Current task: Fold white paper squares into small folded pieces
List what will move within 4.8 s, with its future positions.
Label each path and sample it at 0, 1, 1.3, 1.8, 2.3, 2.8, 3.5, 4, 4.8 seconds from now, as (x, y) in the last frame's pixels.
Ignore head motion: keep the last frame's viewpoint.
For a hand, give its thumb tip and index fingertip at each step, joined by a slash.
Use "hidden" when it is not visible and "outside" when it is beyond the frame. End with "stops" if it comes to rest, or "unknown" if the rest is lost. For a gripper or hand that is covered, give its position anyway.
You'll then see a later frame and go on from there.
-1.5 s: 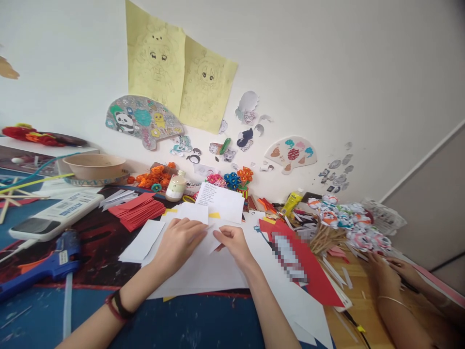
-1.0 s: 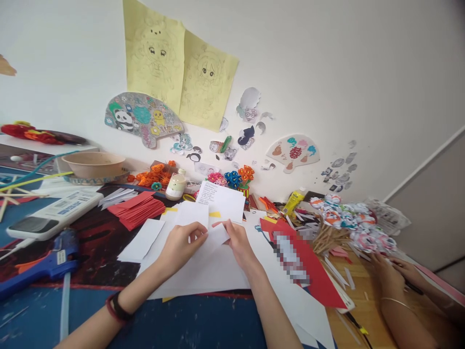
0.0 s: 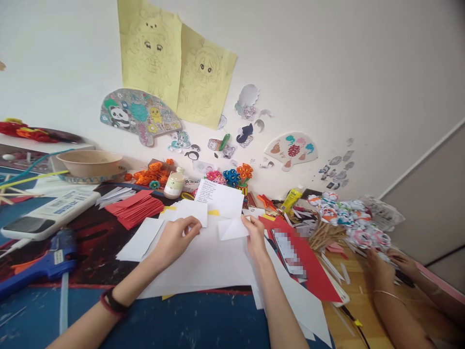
white paper sheet: (232, 229) (184, 214) (206, 228) (206, 229) (213, 224) (204, 231) (211, 229) (208, 248) (226, 233)
left hand: (200, 227)/(201, 233) (174, 204)/(175, 210) (195, 218)/(193, 231) (198, 223)/(197, 233) (204, 228)/(202, 216) (192, 218)/(195, 218) (204, 229)/(206, 227) (208, 235)/(209, 239) (196, 224)/(198, 233)
right hand: (243, 216)/(243, 224) (221, 236)/(222, 245) (208, 241)/(207, 219) (211, 234)/(212, 217) (216, 229)/(215, 215) (216, 235)/(211, 229) (216, 230)/(210, 225) (213, 235)/(213, 237) (238, 220)/(239, 225)

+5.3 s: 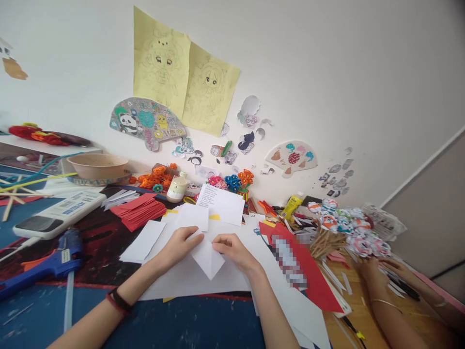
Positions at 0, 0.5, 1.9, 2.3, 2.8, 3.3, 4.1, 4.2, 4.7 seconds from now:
white paper sheet: (208, 256) (211, 264) (216, 232) (216, 237) (205, 254) (200, 271) (205, 259) (204, 260) (199, 255)
left hand: (205, 234)/(197, 244) (205, 235)/(195, 248) (210, 239)/(213, 226) (206, 232)/(209, 238) (211, 240)/(214, 234) (209, 239)/(209, 247) (206, 234)/(205, 239) (204, 235)/(201, 239) (199, 231)/(198, 232)
right hand: (214, 246)/(213, 250) (211, 246)/(214, 254) (220, 236)/(216, 224) (225, 230)/(222, 223) (217, 236)/(213, 238) (212, 242)/(209, 247) (218, 236)/(215, 240) (215, 240)/(213, 242) (215, 239)/(213, 233)

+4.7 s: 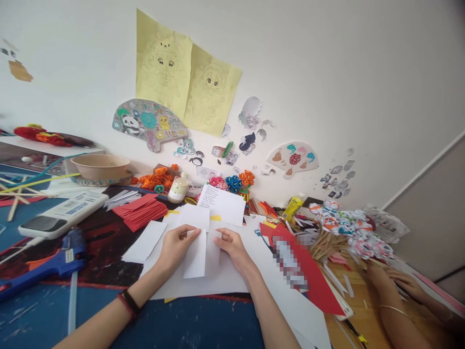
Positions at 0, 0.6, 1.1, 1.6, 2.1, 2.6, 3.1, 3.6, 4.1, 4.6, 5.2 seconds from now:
white paper sheet: (201, 254) (202, 244) (208, 229) (210, 228) (211, 227) (204, 229) (205, 232) (149, 242) stops
white paper sheet: (194, 216) (194, 216) (194, 216) (194, 216) (194, 216) (194, 216) (194, 216) (194, 216) (201, 218) (213, 221) (220, 228)
left hand: (201, 230)/(200, 232) (200, 229)/(195, 237) (203, 232)/(197, 242) (201, 231)/(197, 241) (199, 229)/(192, 240) (203, 232)/(195, 236) (196, 231)/(197, 232) (144, 220)/(136, 226) (199, 229)/(195, 230) (202, 210)/(203, 214) (210, 233)/(221, 225)
right hand: (217, 239)/(215, 233) (215, 239)/(211, 238) (214, 238)/(212, 240) (216, 234)/(214, 237) (221, 230)/(219, 232) (213, 235)/(209, 247) (207, 242)/(203, 258) (213, 236)/(204, 239) (219, 231)/(212, 233) (220, 230)/(218, 222) (220, 232)/(214, 239)

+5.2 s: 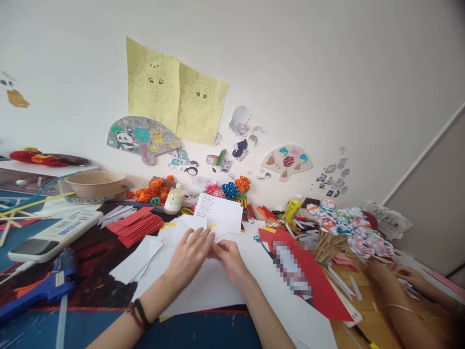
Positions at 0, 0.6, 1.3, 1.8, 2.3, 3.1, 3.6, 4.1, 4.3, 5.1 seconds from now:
white paper sheet: (213, 238) (203, 243) (205, 248) (205, 248) (203, 255) (200, 254) (198, 260) (197, 261) (203, 258) (209, 251)
left hand: (205, 243)/(215, 234) (208, 237)/(207, 240) (209, 236)/(212, 241) (209, 237)/(212, 241) (208, 234)/(210, 237) (206, 233)/(208, 237) (205, 231)/(205, 238) (204, 231)/(197, 244) (207, 234)/(199, 247) (211, 239)/(197, 253)
right hand: (214, 242)/(209, 249) (213, 242)/(210, 256) (219, 239)/(216, 245) (219, 239)/(216, 247) (217, 241)/(214, 251) (215, 242)/(212, 252) (215, 244)/(216, 256) (216, 244)/(218, 256) (219, 241)/(222, 254) (224, 237)/(224, 249)

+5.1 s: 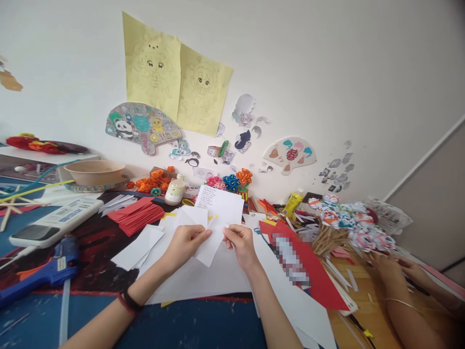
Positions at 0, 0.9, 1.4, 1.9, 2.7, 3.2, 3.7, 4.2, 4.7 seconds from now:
white paper sheet: (211, 240) (215, 231) (206, 255) (207, 255) (209, 254) (198, 234) (188, 225) (207, 235) (218, 229)
left hand: (212, 230)/(198, 243) (205, 229)/(203, 243) (206, 242)/(207, 249) (204, 238)/(201, 246) (202, 231)/(199, 240) (192, 218)/(191, 225) (181, 212)/(181, 216) (198, 225)/(199, 230) (211, 236)/(210, 232)
right hand: (226, 228)/(226, 240) (232, 225)/(229, 234) (214, 241)/(221, 250) unknown

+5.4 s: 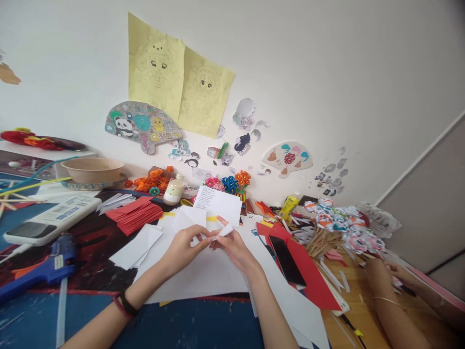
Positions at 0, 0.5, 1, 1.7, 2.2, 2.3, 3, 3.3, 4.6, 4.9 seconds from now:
white paper sheet: (222, 232) (216, 236) (218, 233) (217, 227) (215, 228) (215, 228) (210, 228) (212, 230) (216, 233) (216, 231)
left hand: (212, 237)/(214, 240) (209, 240)/(210, 243) (208, 238)/(208, 241) (204, 237)/(199, 244) (208, 240)/(203, 244) (210, 241)/(206, 240) (208, 238)/(206, 228) (212, 244)/(210, 228) (214, 245)/(218, 235) (212, 246)/(215, 233)
right hand: (220, 235)/(220, 215) (225, 228)/(222, 217) (271, 229)/(279, 228) (208, 236)/(208, 226) (213, 234)/(211, 221) (215, 234)/(209, 222) (215, 235)/(210, 238) (215, 237)/(211, 235) (215, 236)/(212, 239) (216, 234)/(212, 238)

